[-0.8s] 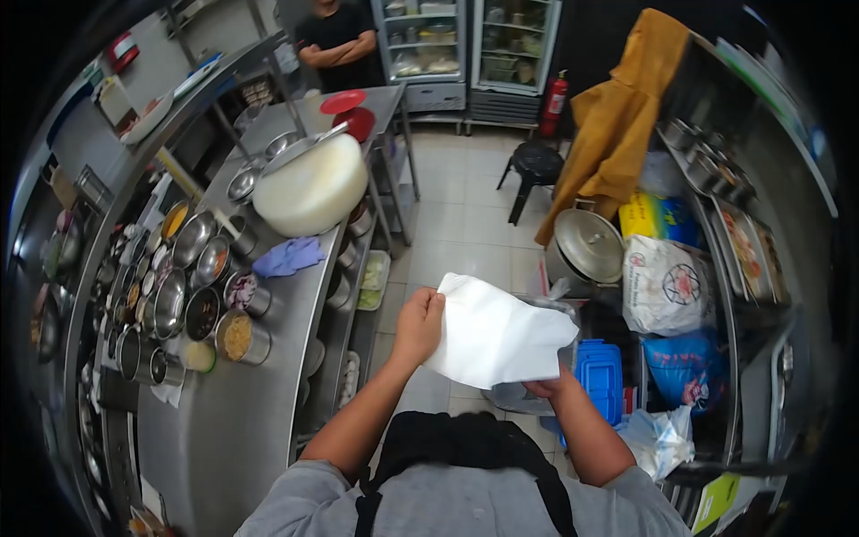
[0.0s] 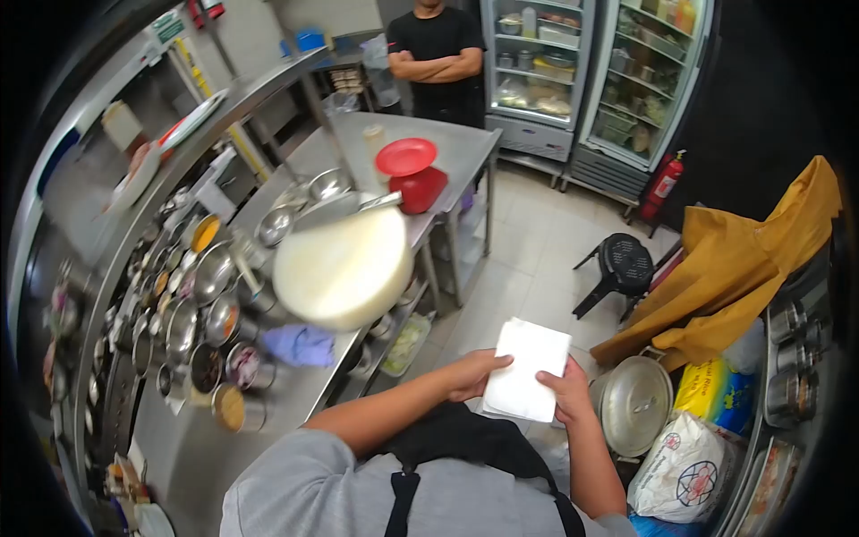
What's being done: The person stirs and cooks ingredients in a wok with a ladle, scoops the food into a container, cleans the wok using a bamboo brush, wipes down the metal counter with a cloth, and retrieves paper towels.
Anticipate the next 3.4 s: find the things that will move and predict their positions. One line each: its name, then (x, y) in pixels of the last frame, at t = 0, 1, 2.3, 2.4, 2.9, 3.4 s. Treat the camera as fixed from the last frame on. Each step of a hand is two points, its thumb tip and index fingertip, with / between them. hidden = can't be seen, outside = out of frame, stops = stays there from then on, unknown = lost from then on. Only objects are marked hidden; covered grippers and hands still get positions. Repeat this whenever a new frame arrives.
white paper towels: (528, 369) (556, 145) (456, 97) (457, 98) (433, 97) (363, 100)
left hand: (513, 354)/(523, 356) (552, 148)/(552, 149) (461, 96)/(454, 101) (462, 96)/(455, 101) (438, 97)/(432, 100) (367, 99)/(365, 104)
right hand: (537, 375)/(543, 351) (619, 184)/(618, 189) (552, 131)/(557, 133) (539, 123)/(542, 125) (480, 108)/(481, 111) (438, 109)/(438, 110)

